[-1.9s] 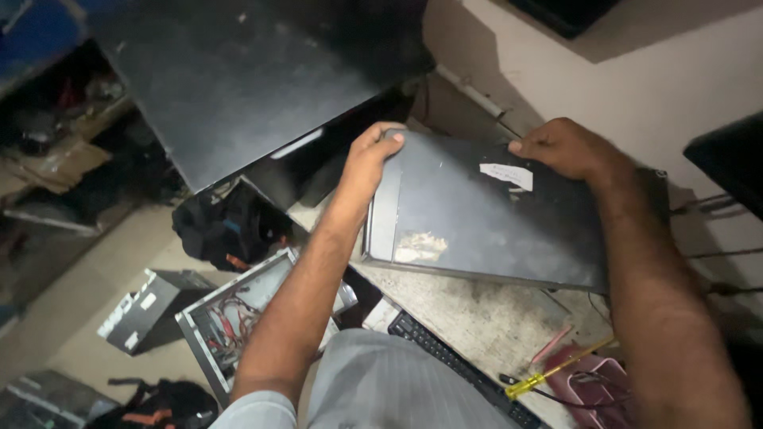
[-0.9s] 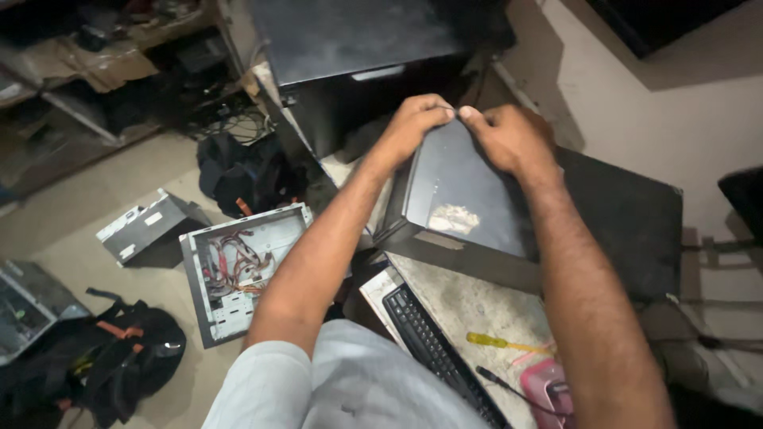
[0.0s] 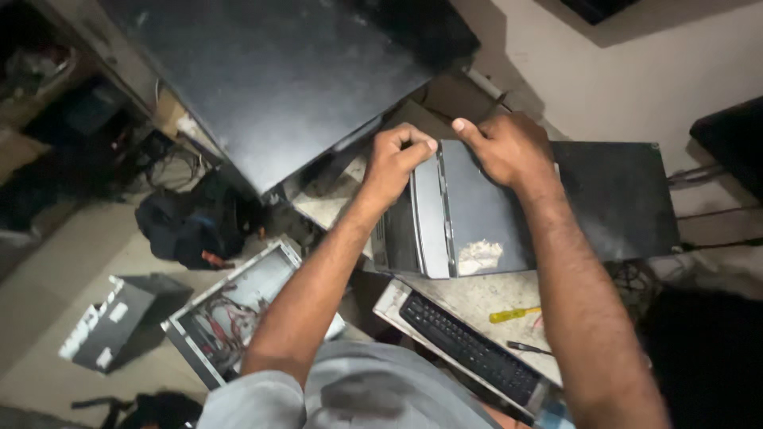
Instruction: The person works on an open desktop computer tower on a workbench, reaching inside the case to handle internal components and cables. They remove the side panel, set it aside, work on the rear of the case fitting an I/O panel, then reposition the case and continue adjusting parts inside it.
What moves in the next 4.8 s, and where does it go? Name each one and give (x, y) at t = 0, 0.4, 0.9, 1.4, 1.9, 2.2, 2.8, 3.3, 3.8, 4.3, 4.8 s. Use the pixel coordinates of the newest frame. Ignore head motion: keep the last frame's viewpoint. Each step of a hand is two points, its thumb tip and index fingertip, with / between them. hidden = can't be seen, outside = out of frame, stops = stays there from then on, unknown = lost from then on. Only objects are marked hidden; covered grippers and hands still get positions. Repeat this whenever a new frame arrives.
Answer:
gray and black front bezel: (420, 217) (420, 218) (421, 212) (415, 213) (425, 209) (418, 209) (406, 203) (400, 199) (403, 207) (393, 200) (388, 192)
left hand: (431, 145)/(432, 149) (431, 149)/(430, 148) (452, 185)/(439, 142) (441, 184)/(436, 144) (439, 262)/(420, 179) (430, 285)/(431, 235) (413, 271)/(396, 225) (396, 266)/(383, 224) (398, 275)/(386, 232) (384, 269)/(371, 224) (382, 259)/(363, 215)
right hand: (455, 124)/(483, 149) (455, 126)/(480, 151) (452, 126)/(477, 147) (457, 124)/(483, 146) (456, 126)/(483, 149) (455, 125)/(480, 147) (453, 125)/(475, 148) (453, 125)/(471, 148) (456, 130)/(472, 155) (456, 130)/(471, 154) (450, 123)/(466, 145)

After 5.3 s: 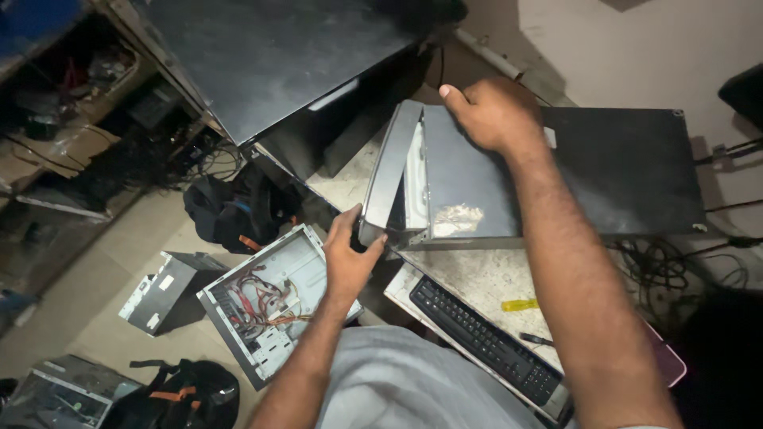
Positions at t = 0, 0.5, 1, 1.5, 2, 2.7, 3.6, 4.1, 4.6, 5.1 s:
dark gray computer tower: (551, 176) (576, 173) (574, 175) (572, 183) (473, 214) stops
gray and black front bezel: (389, 170) (421, 184) (435, 185) (423, 187) (366, 183) (325, 171) (273, 146) (271, 145) stops
left hand: (382, 237)/(358, 206) (397, 247)/(373, 224) (399, 249)/(380, 226) (388, 250)/(370, 226) (371, 255)/(358, 238) (360, 250)/(354, 241) (342, 246)/(337, 235) (342, 247)/(336, 237) (343, 249)/(339, 241) (341, 249)/(335, 244)
right hand: (444, 91)/(468, 116) (470, 89)/(503, 112) (489, 87)/(524, 114) (468, 90)/(502, 111) (388, 307)/(392, 295) (359, 264)/(360, 247) (348, 261)/(341, 248) stops

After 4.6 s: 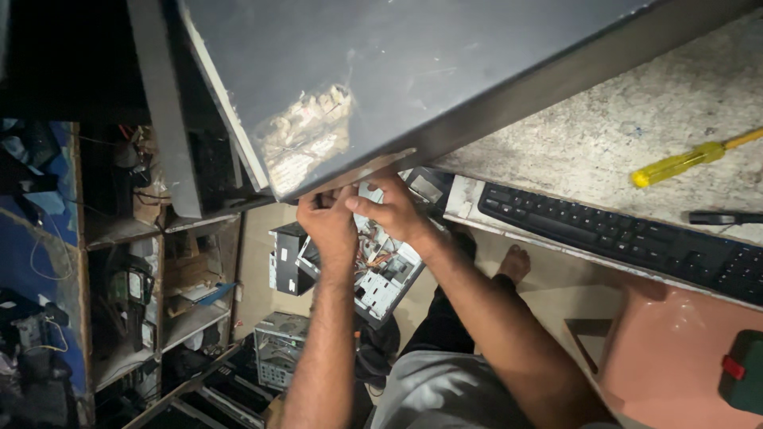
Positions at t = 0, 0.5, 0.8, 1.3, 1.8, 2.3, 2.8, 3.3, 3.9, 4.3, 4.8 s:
gray and black front bezel: (170, 117) (178, 117) (179, 114) (199, 105) (208, 100) (201, 101) (190, 104) (185, 103) (183, 111) (188, 131) (181, 138)
right hand: (352, 204)/(345, 181) (352, 200)/(343, 183) (349, 202)/(349, 192) (348, 200)/(346, 182) (348, 201)/(356, 182) (348, 201)/(354, 189) (347, 201)/(349, 181) (344, 202)/(345, 183) (343, 204)/(343, 184) (349, 204)/(352, 184) (345, 204)/(348, 164)

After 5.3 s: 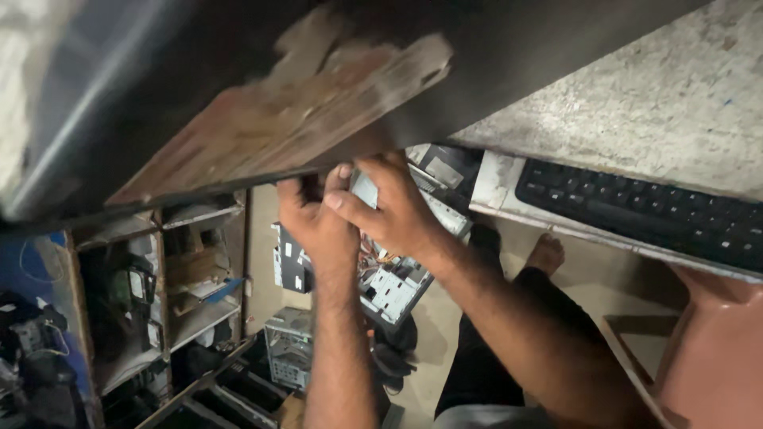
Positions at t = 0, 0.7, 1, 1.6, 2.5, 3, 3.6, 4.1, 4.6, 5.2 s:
dark gray computer tower: (334, 72) (334, 72) (334, 72) (334, 72) (334, 72) outside hidden hidden hidden hidden
gray and black front bezel: (45, 87) outside outside outside outside outside outside outside outside outside
left hand: (342, 167)/(317, 147) (343, 163)/(326, 145) (350, 154)/(312, 126) (346, 150)/(314, 126) (379, 140)/(341, 123) (422, 127)/(373, 103) (426, 112)/outside (443, 107)/(241, 16) (445, 98)/(221, 63) (321, 121)/(172, 22)
right hand: (335, 201)/(340, 148) (343, 185)/(334, 156) (345, 184)/(333, 132) (340, 181)/(324, 124) (390, 185)/(388, 127) outside unknown

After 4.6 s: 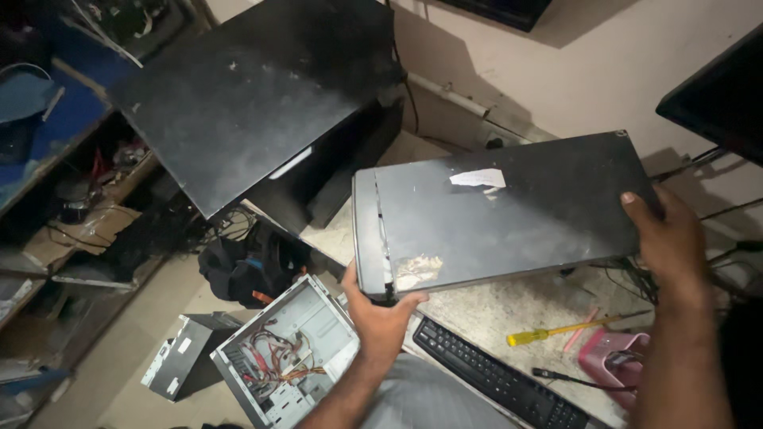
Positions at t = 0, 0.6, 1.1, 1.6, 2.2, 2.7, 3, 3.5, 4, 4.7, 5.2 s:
dark gray computer tower: (507, 217) (507, 218) (507, 215) (507, 215) (507, 214) (507, 215) (505, 214) (505, 212) (498, 305) (461, 267) (458, 248)
gray and black front bezel: (371, 236) (370, 233) (368, 226) (363, 227) (369, 228) (374, 227) (371, 224) (366, 216) (342, 287) (360, 209) (369, 199)
left hand: (423, 294)/(363, 258) (402, 290)/(375, 255) (399, 292)/(367, 260) (388, 292)/(363, 283) (401, 293)/(367, 288) (405, 294)/(375, 284) (410, 298)/(375, 282) (353, 266)/(357, 254) (338, 247)/(366, 245) (319, 242)/(343, 231) (334, 247)/(347, 225)
right hand: (627, 198)/(633, 191) (625, 197)/(634, 187) (627, 199)/(635, 192) (628, 199)/(634, 204) (629, 199)/(633, 204) (629, 198)/(635, 207) (629, 200)/(636, 214) (629, 202)/(636, 205) (623, 353)/(634, 327) (498, 405)/(505, 401) (479, 371)/(485, 366)

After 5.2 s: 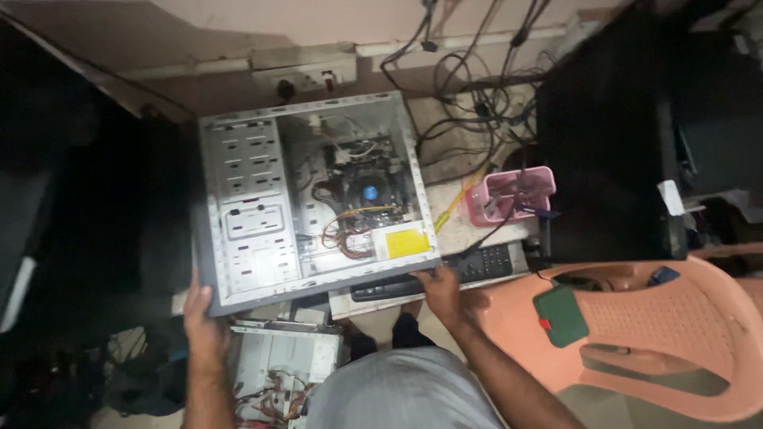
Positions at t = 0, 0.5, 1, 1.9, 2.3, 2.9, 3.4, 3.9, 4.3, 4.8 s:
dark gray computer tower: (315, 200) (303, 201) (353, 164) stops
gray and black front bezel: (203, 220) (199, 216) (204, 247) stops
metal I/O shield plate: hidden hidden hidden hidden hidden (272, 329) (278, 322) (283, 316) (286, 322) (293, 364)
left hand: (207, 291)/(207, 259) (203, 289)/(207, 281) (336, 322)/(329, 315) (368, 321)/(364, 320) (288, 331)/(295, 330) (273, 319)/(275, 313) (271, 321)/(272, 313) (285, 319)/(291, 317) (295, 326)/(297, 327) (308, 371)/(303, 373)
right hand: (415, 274)/(416, 266) (430, 245)/(428, 227) (404, 214)/(397, 202) (329, 286)/(315, 272) (313, 343)/(306, 333) (278, 335)/(278, 334) (291, 323)/(282, 321) (285, 299)/(293, 313) (288, 299)/(295, 309) (306, 357)/(297, 347)

